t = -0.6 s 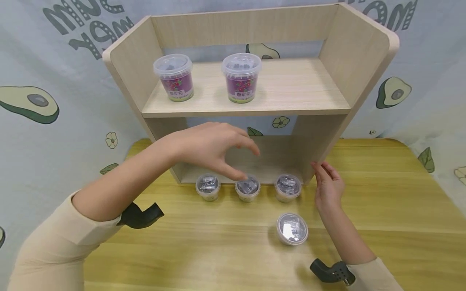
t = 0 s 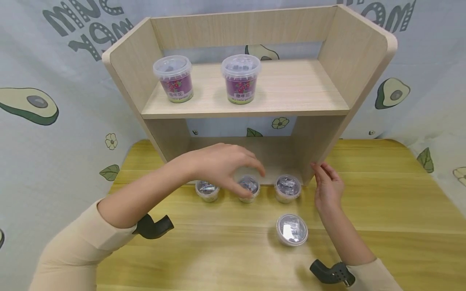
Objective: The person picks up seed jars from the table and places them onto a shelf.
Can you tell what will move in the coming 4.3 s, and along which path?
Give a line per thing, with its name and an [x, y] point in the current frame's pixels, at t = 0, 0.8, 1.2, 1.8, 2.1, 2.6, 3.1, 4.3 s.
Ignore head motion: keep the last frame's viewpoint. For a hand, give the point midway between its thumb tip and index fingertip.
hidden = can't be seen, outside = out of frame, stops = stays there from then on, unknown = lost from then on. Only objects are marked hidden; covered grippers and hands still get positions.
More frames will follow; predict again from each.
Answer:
left hand: [266, 188] [266, 214] [272, 219] [295, 227] [303, 233] [314, 237] [313, 242] [313, 242]

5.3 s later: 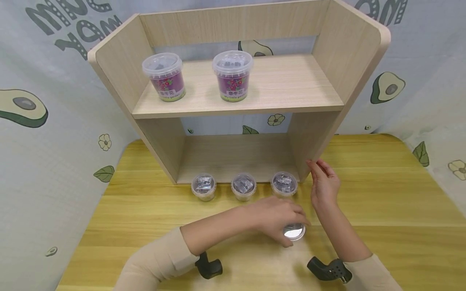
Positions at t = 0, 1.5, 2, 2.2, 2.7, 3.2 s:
large clear seed jar with purple label: [291, 227] [287, 217] [286, 209] [285, 204] [285, 188] [291, 170]
left hand: [311, 238] [305, 228] [304, 219] [301, 214] [303, 197] [313, 180]

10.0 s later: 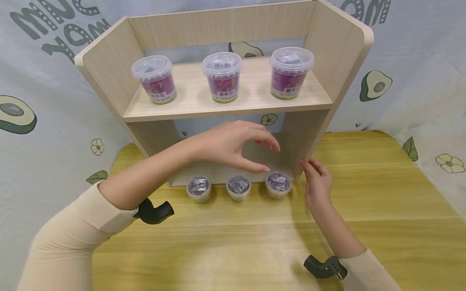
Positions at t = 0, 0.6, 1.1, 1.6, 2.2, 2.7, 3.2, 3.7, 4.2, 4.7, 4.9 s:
small clear seed jar with yellow label: [277, 185] [277, 185] [277, 185] [277, 185] [280, 185] [279, 186] [280, 185] [280, 176] [280, 177] [279, 166] [278, 165]
left hand: [284, 161] [296, 173] [297, 178] [298, 181] [301, 189] [298, 189] [298, 189] [298, 181] [297, 181] [296, 170] [296, 169]

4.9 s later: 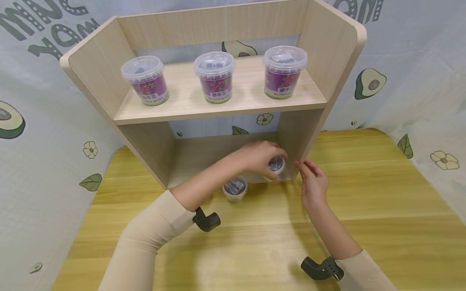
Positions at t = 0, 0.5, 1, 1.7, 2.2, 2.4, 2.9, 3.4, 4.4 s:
left hand: [292, 169] [289, 163] [288, 162] [290, 163] [289, 165] [289, 165] [289, 162] [286, 157] [273, 169]

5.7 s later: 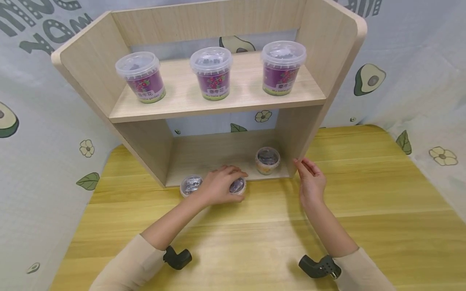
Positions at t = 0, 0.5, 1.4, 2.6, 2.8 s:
small clear seed jar with yellow label: [234, 186] [234, 186] [235, 187] [230, 172] [230, 168]
left hand: [254, 188] [255, 187] [255, 187] [250, 173] [249, 170]

